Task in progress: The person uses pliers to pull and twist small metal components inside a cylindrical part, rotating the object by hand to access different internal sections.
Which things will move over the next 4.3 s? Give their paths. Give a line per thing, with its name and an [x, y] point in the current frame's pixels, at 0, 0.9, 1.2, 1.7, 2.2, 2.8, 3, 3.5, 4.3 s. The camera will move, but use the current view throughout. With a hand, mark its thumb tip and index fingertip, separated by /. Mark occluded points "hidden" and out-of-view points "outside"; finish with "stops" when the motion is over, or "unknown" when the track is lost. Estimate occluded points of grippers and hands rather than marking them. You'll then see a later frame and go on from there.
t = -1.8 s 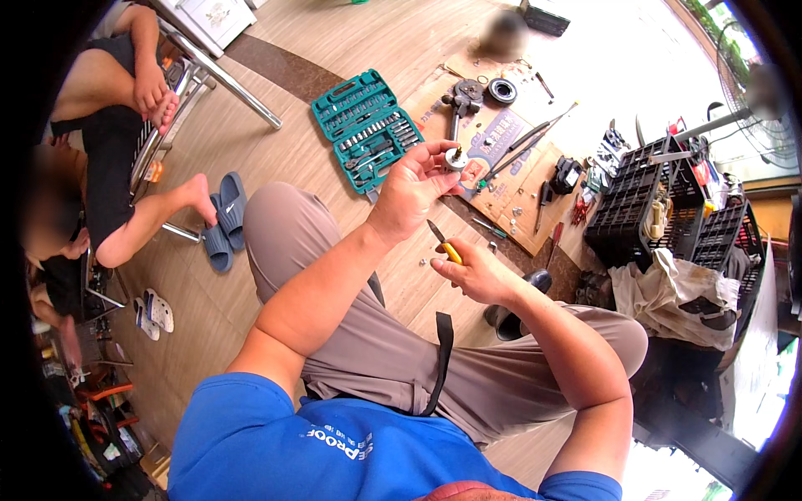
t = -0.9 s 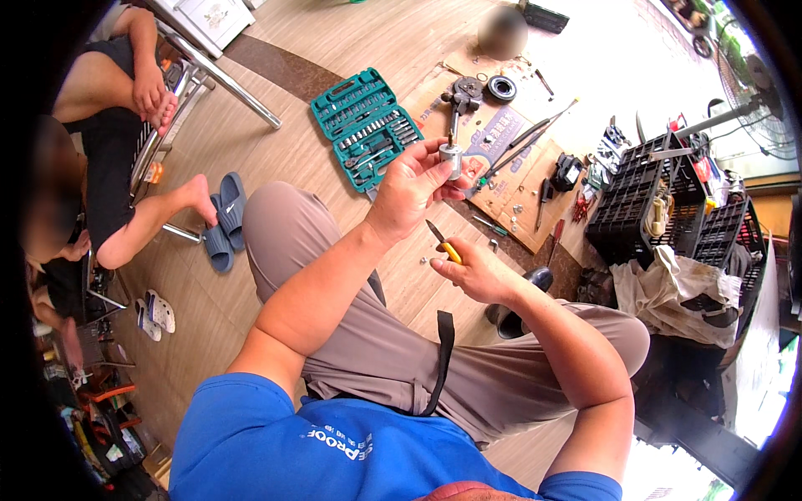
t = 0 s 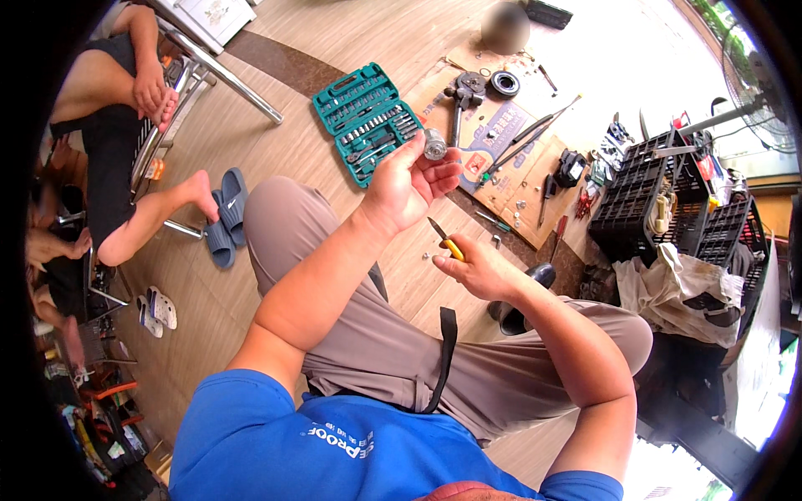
small silver cylindrical motor: [434, 147] [433, 146] [432, 148] [438, 150] [436, 151] [432, 151] [435, 153] [437, 157] [451, 174]
yellow-handled cutting pliers: [451, 245] [451, 246] [449, 247] [449, 247] [450, 248] [450, 248] [451, 248] [487, 205] [483, 204]
left hand: [415, 132]/[439, 142] [410, 131]/[440, 142] [412, 131]/[435, 145] [418, 133]/[433, 144] [419, 132]/[433, 147] [413, 129]/[432, 150] [416, 130]/[433, 151] [425, 130]/[435, 155] [444, 145]/[451, 171]

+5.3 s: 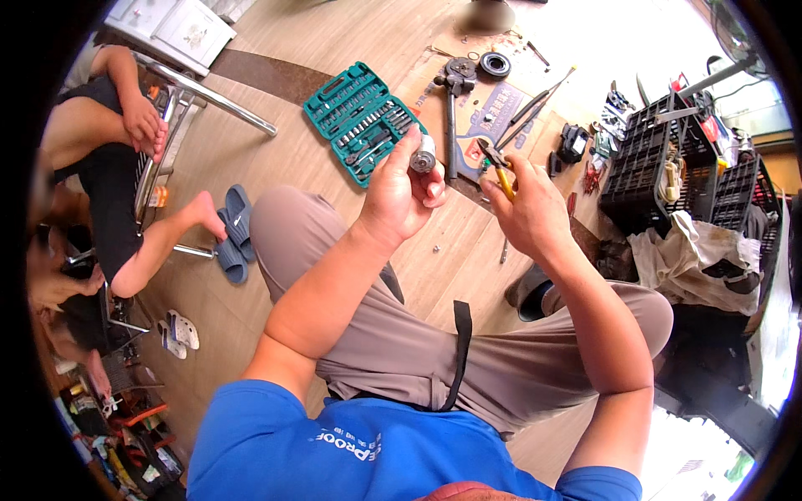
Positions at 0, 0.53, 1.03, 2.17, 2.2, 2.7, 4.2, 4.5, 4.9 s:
small silver cylindrical motor: [424, 155] [431, 167] [432, 173] [432, 173] [432, 173] [435, 174] [439, 164] stops
yellow-handled cutting pliers: [503, 173] [474, 190] stops
left hand: [413, 131]/[427, 155] [421, 135]/[435, 164] [429, 141]/[438, 164] [432, 146]/[441, 166] [432, 145]/[441, 166] [433, 146]/[443, 165] [425, 141]/[436, 158] [424, 140]/[436, 153] [421, 140]/[436, 150]
right hand: [484, 187]/[509, 163] [466, 206]/[490, 162] [464, 210]/[486, 170] [465, 211]/[487, 175] [464, 211]/[487, 176] [464, 208]/[485, 188] [467, 209]/[492, 177] [462, 209]/[489, 188] [459, 210]/[485, 200]

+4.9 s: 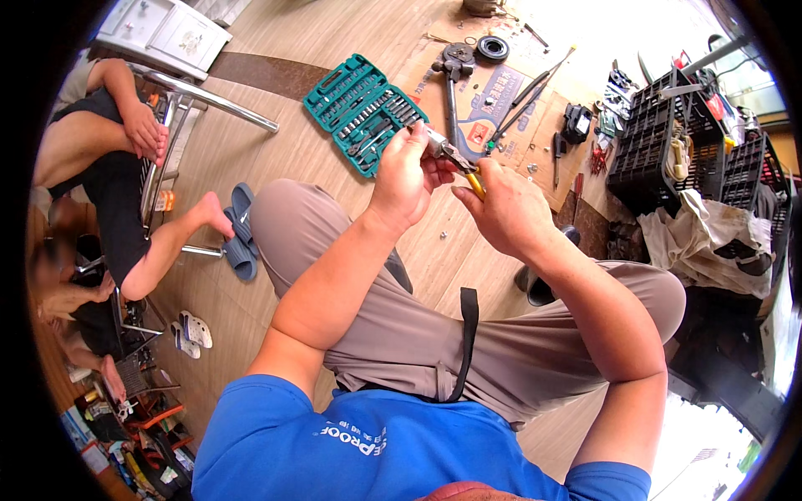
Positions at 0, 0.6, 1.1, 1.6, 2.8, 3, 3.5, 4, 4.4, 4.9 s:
small silver cylindrical motor: [435, 143] [439, 140] [441, 134] [443, 134] [443, 133] [439, 131] [427, 124] [422, 128] [419, 129] [428, 137]
yellow-handled cutting pliers: [471, 175] [472, 177] [474, 172] [477, 171] [481, 166] [479, 165] [485, 165] [454, 215] [482, 332] [445, 351]
left hand: [416, 123]/[432, 132] [418, 121]/[432, 129] [425, 124]/[431, 121] [429, 130]/[436, 119] [453, 136]/[451, 118] [442, 132]/[443, 119] [400, 109]/[431, 115] [395, 111]/[436, 115] [392, 111]/[436, 121] [405, 113]/[446, 130]
right hand: [458, 191]/[485, 180] [455, 192]/[481, 181] [455, 185]/[480, 184] [456, 183]/[475, 183] [462, 176]/[487, 168] [462, 174]/[489, 165] [464, 176]/[490, 167] [435, 243]/[450, 210] [469, 413]/[419, 325] [470, 399]/[446, 323]

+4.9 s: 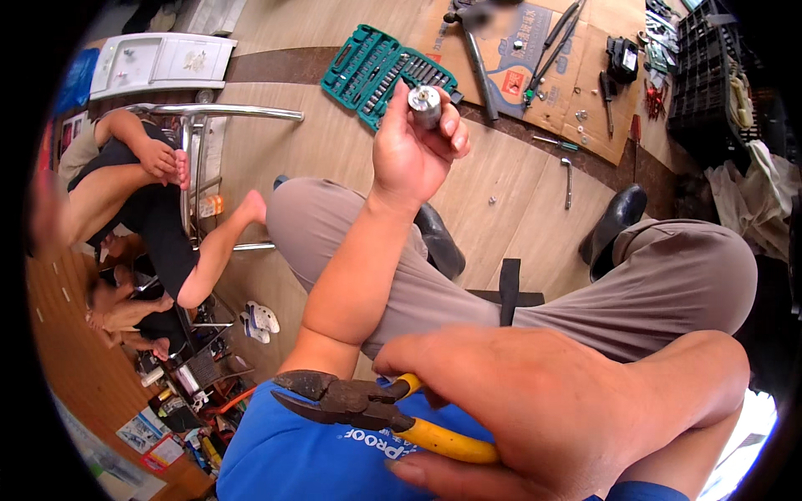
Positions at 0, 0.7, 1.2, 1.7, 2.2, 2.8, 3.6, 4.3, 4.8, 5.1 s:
small silver cylindrical motor: [425, 105] [433, 134] [432, 126] [444, 119] [446, 120] [450, 133] [455, 106] [457, 101] [457, 100] [440, 96]
yellow-handled cutting pliers: [391, 417] [451, 280] [453, 274] [455, 274] [457, 273] [514, 150] [523, 132] [517, 159] [513, 162] [509, 164]
left hand: [391, 83]/[444, 93] [410, 91]/[444, 125] [409, 90]/[441, 112] [420, 89]/[444, 104] [422, 90]/[445, 105] [426, 90]/[455, 121] [432, 94]/[452, 95] [465, 116]/[450, 89] [464, 114]/[443, 85] [457, 108]/[444, 80]
right hand: [415, 470]/[396, 385] [467, 299]/[469, 254] [468, 293]/[473, 248] [471, 291]/[477, 253] [473, 290]/[476, 247] [524, 174]/[543, 135] [525, 156]/[547, 117] [521, 187]/[540, 136] [518, 190]/[539, 141] [516, 192]/[538, 148]

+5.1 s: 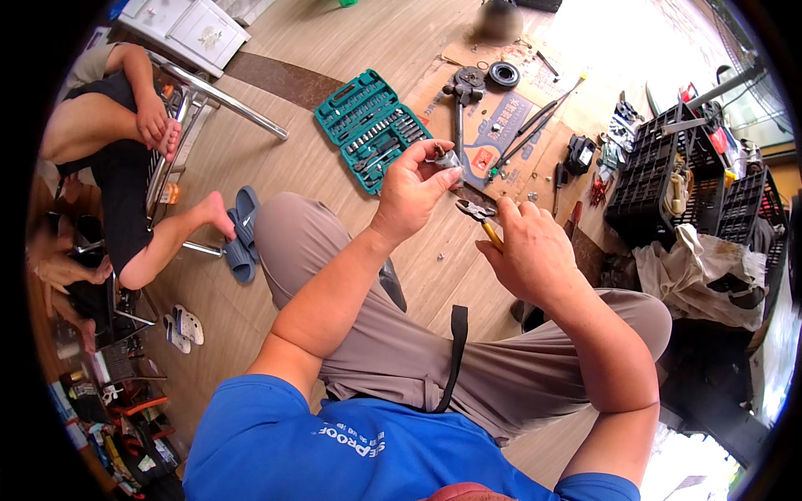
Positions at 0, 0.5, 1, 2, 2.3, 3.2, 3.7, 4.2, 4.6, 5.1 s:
small silver cylindrical motor: [447, 160] [446, 159] [446, 159] [447, 162] [449, 163] [449, 164] [457, 166] [459, 172] stops
yellow-handled cutting pliers: [486, 223] [488, 226] [487, 228] [484, 231] [483, 232] [481, 232] [502, 211] [504, 200] stops
left hand: [458, 173]/[454, 149] [456, 167]/[446, 148] [454, 163]/[450, 154] [456, 170]/[452, 157] [458, 173]/[452, 158] [459, 172]/[455, 159] [464, 181]/[459, 158] stops
right hand: [488, 244]/[509, 216] [487, 246]/[508, 218] [487, 248]/[509, 221] [485, 251]/[507, 224] [484, 251]/[505, 225] [483, 254]/[504, 225] [500, 233]/[521, 192] [502, 222]/[525, 187] [500, 222]/[525, 186] [502, 220]/[526, 179]

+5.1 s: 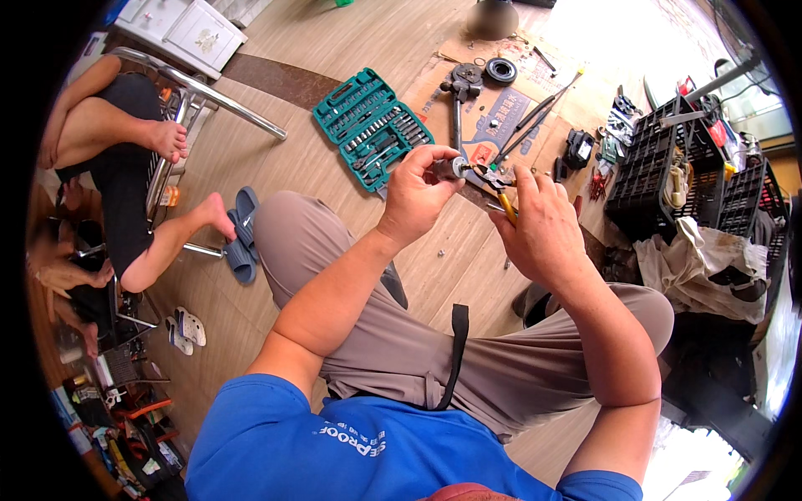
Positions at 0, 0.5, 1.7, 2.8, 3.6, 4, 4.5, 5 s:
small silver cylindrical motor: [454, 168] [456, 171] [456, 175] [450, 179] [449, 187] [461, 172] [431, 150] [438, 146]
yellow-handled cutting pliers: [501, 193] [502, 193] [497, 194] [493, 193] [484, 201] [491, 200] [456, 181] [456, 175]
left hand: [460, 181]/[457, 157] [464, 184]/[461, 159] [473, 186]/[467, 165] [473, 189]/[463, 167] [474, 196]/[465, 183] [471, 184]/[464, 167] [441, 158]/[440, 147] [447, 149]/[450, 143]
right hand: [500, 213]/[522, 172] [501, 213]/[523, 169] [494, 211]/[514, 183] [495, 217]/[500, 185] [495, 224]/[493, 188] [491, 216]/[488, 190] [467, 214]/[473, 197] [464, 201]/[469, 196]

